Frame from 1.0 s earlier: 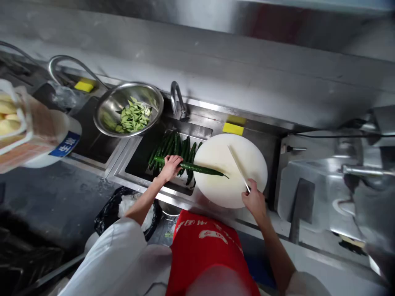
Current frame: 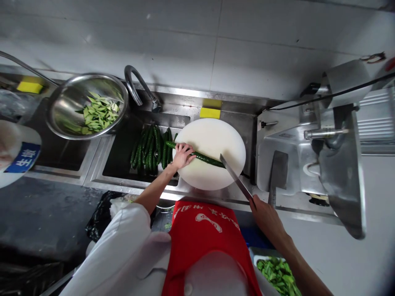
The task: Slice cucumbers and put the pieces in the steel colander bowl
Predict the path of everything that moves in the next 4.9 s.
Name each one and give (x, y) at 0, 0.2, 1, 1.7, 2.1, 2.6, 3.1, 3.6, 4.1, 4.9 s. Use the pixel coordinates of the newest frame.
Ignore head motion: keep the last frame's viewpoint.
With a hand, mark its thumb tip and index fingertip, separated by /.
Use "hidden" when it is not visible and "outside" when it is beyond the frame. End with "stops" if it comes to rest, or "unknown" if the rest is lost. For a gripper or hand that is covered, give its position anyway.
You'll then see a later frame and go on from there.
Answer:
cleaver with black handle: (238, 181) (238, 182) (263, 188) (237, 172) (232, 169) (232, 177) (228, 179) (222, 176) (217, 171) (210, 169)
long green cucumber: (196, 155) (196, 156) (199, 157) (199, 157) (197, 153) (195, 157) (193, 154) (190, 153) (187, 151) (184, 151)
left hand: (195, 157)/(195, 153) (195, 157)/(195, 153) (231, 176)/(235, 176) (104, 214)/(97, 215) (213, 158)/(214, 156) (213, 168)/(215, 165) (214, 166)/(216, 164) (209, 165)/(211, 163) (207, 164)/(209, 163) (202, 162)/(203, 160)
right hand: (250, 201)/(252, 205) (250, 204)/(252, 207) (265, 211)/(265, 214) (242, 187)/(246, 189) (240, 183)/(243, 183) (242, 198)/(243, 197) (237, 199)/(238, 200) (234, 198)/(235, 200) (228, 194)/(229, 195) (219, 187)/(221, 187)

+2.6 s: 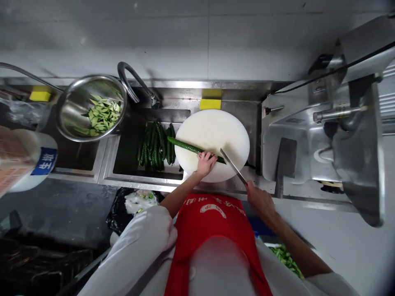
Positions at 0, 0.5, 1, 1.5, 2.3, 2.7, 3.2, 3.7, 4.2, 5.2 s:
cleaver with black handle: (235, 168) (231, 171) (226, 168) (221, 164) (214, 162) (221, 170) (210, 165) (206, 161) (220, 164) (210, 163)
long green cucumber: (197, 150) (195, 148) (191, 147) (189, 145) (186, 145) (187, 145) (183, 145) (182, 144) (195, 152) (189, 147)
left hand: (216, 160)/(218, 157) (217, 159)/(218, 156) (211, 157)/(213, 155) (210, 157)/(211, 155) (204, 155)/(206, 153) (199, 155)/(199, 150) (198, 153)/(199, 152) (196, 153)/(198, 150) (202, 156)/(203, 152) (198, 153)/(199, 151)
right hand: (247, 189)/(247, 188) (241, 189)/(242, 190) (237, 188)/(239, 191) (231, 185)/(233, 186) (222, 179)/(225, 178) (230, 186)/(233, 188) (220, 183)/(222, 182) (214, 176)/(214, 171) (229, 181)/(231, 183) (220, 182)/(222, 181)

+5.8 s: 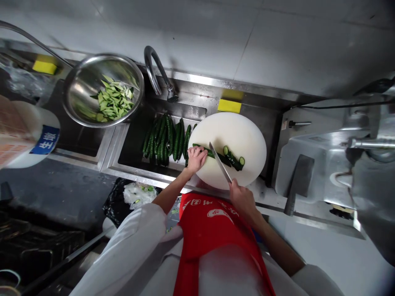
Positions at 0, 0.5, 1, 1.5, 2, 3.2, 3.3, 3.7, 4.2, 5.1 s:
cleaver with black handle: (222, 164) (214, 160) (219, 167) (217, 163) (215, 163) (208, 164) (208, 164) (214, 168) (221, 178) (221, 176)
left hand: (205, 154)/(207, 152) (202, 152)/(202, 149) (205, 155)/(206, 153) (199, 154)/(201, 152) (199, 153)/(201, 151) (198, 153)/(201, 152) (199, 153)/(201, 152) (199, 154)/(201, 152) (202, 154)/(203, 148) (121, 201)/(124, 199)
right hand: (231, 185)/(232, 185) (223, 177)/(225, 178) (230, 188)/(231, 187) (224, 183)/(226, 181) (222, 182)/(226, 181) (218, 186)/(220, 181) (218, 186)/(218, 180) (222, 188)/(225, 188) (232, 195)/(235, 197) (232, 192)/(236, 194)

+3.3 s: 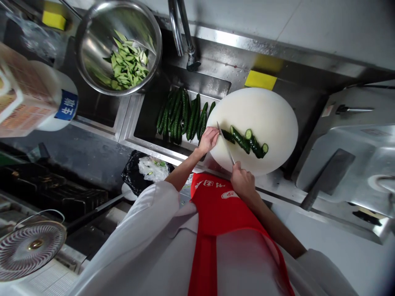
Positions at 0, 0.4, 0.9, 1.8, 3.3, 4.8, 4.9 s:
cleaver with black handle: (227, 147) (233, 153) (239, 164) (240, 162) (239, 160) (252, 177) (251, 180)
split cucumber piece: hidden hidden hidden hidden (222, 145) (229, 148) (229, 147)
left hand: (219, 134)/(221, 133) (219, 135)/(221, 133) (222, 136)/(224, 129) (138, 172)/(141, 171) (226, 146)/(223, 143) (231, 143)/(235, 141) (241, 165)/(246, 158)
right hand: (236, 171)/(237, 166) (240, 174)/(242, 175) (249, 183)/(251, 185) (250, 179)/(253, 182) (249, 179)/(251, 180) (269, 199)/(269, 198) (269, 200)/(270, 198)

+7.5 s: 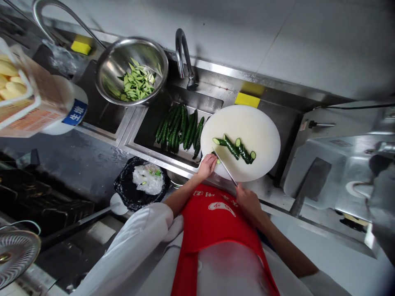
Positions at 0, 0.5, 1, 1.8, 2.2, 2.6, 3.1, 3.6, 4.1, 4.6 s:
short cucumber chunk: (219, 141) (219, 141) (219, 141) (219, 141) (219, 141) (219, 141) (219, 141) (219, 141) (221, 142) (218, 154)
left hand: (217, 160)/(220, 158) (216, 161)/(219, 159) (215, 162)/(219, 159) (214, 163)/(218, 160) (214, 162)/(218, 160) (214, 162)/(216, 160) (214, 161)/(217, 160) (211, 159)/(214, 158) (219, 145)/(221, 142) (219, 153)/(218, 152)
right hand: (235, 188)/(237, 184) (234, 186)/(236, 184) (233, 184)/(235, 184) (231, 184)/(234, 186) (233, 182)/(235, 185) (230, 180)/(233, 183) (232, 183)/(235, 186) (234, 180)/(236, 183) (236, 185)/(238, 187) (238, 184)/(239, 186)

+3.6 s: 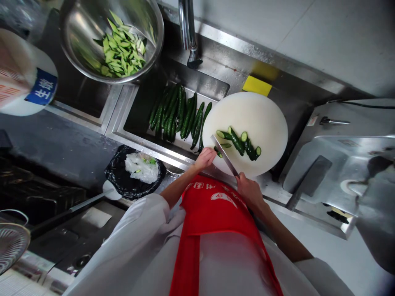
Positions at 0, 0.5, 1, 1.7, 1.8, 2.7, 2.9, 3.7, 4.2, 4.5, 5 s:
cleaver with black handle: (226, 159) (228, 165) (233, 162) (231, 161) (231, 160) (229, 160) (229, 162) (228, 161) (229, 163) (228, 162) (225, 167)
short cucumber chunk: (224, 135) (225, 137) (221, 149) stops
left hand: (214, 155)/(216, 154) (223, 140)/(225, 136) (223, 150)/(221, 148) (223, 152)/(225, 151) (223, 153)/(225, 152) (221, 153)/(223, 152) (220, 153)/(223, 152) (218, 154)/(222, 152) (218, 154)/(222, 152) (218, 155)/(222, 152) (232, 138)/(238, 135)

